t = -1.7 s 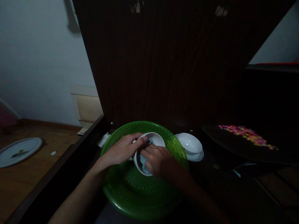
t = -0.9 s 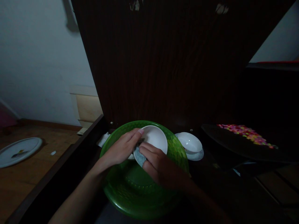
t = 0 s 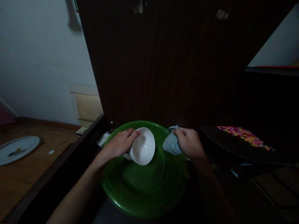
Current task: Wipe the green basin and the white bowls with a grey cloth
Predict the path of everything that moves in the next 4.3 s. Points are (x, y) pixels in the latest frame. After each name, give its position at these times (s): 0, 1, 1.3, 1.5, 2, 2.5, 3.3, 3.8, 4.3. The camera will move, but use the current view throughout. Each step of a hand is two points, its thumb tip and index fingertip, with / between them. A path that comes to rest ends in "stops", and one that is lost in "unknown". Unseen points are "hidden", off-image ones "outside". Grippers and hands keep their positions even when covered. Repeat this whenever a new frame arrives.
white bowl: (143, 146) (142, 155) (143, 153) (143, 154) (138, 147) (140, 151) (139, 148) (147, 139) (142, 137)
grey cloth: (171, 142) (150, 135) (152, 142) (155, 148) (150, 140) (151, 148) (151, 143) (153, 146) (152, 139)
left hand: (140, 129)/(139, 139) (144, 135)/(144, 143) (145, 135)/(144, 144) (144, 136)/(144, 143) (137, 131)/(139, 136) (141, 134)/(140, 143) (139, 131)/(141, 136) (141, 126)/(146, 128) (131, 137)/(140, 123)
right hand: (175, 129)/(179, 141) (148, 151)/(140, 144) (143, 154)/(142, 151) (142, 164)/(141, 157) (143, 164)/(138, 146) (149, 160)/(143, 158) (146, 163)/(140, 152) (144, 158)/(135, 151) (148, 152)/(138, 144)

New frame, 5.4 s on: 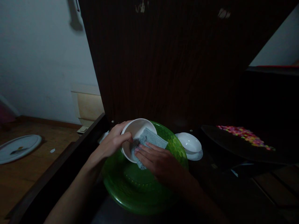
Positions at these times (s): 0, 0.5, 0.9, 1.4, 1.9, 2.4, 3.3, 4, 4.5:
white bowl: (138, 140) (138, 137) (140, 139) (142, 142) (141, 141) (141, 141) (144, 136) (140, 140) (140, 138)
grey cloth: (150, 144) (144, 143) (148, 145) (148, 148) (150, 147) (147, 146) stops
left hand: (131, 137)/(141, 126) (131, 132)/(139, 125) (136, 130)/(140, 130) (139, 132)/(141, 134) (137, 131)/(141, 134) (137, 130)/(140, 133) (135, 133)/(142, 124) (133, 134)/(140, 125) (133, 133)/(137, 118)
right hand: (143, 162)/(132, 155) (144, 153)/(142, 143) (152, 145)/(158, 146) (157, 148)/(155, 145) (162, 139)/(161, 146) (157, 151)/(146, 146) (133, 159)/(130, 150) (135, 163)/(130, 151) (142, 159)/(131, 150)

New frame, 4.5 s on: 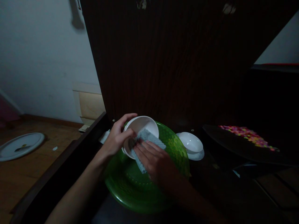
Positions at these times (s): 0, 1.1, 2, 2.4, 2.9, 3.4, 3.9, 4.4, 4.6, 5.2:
white bowl: (141, 137) (138, 145) (138, 144) (140, 142) (141, 142) (146, 142) (145, 139) (144, 142) (149, 138) (142, 141)
grey cloth: (148, 146) (149, 150) (152, 144) (151, 145) (152, 147) (155, 146) (155, 146) (153, 146) (152, 149) (153, 145)
left hand: (134, 132)/(138, 117) (134, 134)/(140, 122) (133, 137)/(142, 123) (134, 134)/(138, 119) (133, 135)/(142, 123) (137, 133)/(143, 122) (136, 133)/(140, 116) (136, 134)/(141, 121) (139, 133)/(140, 116) (135, 134)/(139, 134)
right hand: (142, 158)/(132, 149) (142, 160)/(138, 152) (144, 154)/(139, 146) (137, 160)/(135, 148) (145, 158)/(139, 150) (141, 163)/(140, 150) (145, 159)/(138, 149) (138, 163)/(138, 151) (133, 160)/(133, 147) (146, 156)/(140, 151)

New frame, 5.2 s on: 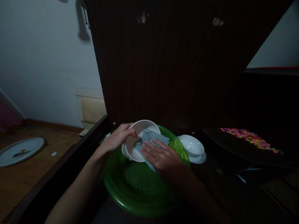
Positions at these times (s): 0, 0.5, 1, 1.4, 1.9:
white bowl: (142, 141) (146, 137) (145, 139) (140, 144) (148, 138)
left hand: (135, 134)/(139, 134) (136, 134)/(140, 134) (139, 133)/(146, 126) (133, 135)/(132, 139) (140, 133)/(147, 128)
right hand: (146, 157)/(140, 152) (136, 160)/(135, 148) (147, 157)/(139, 150) (141, 163)/(141, 151) (137, 160)/(133, 149)

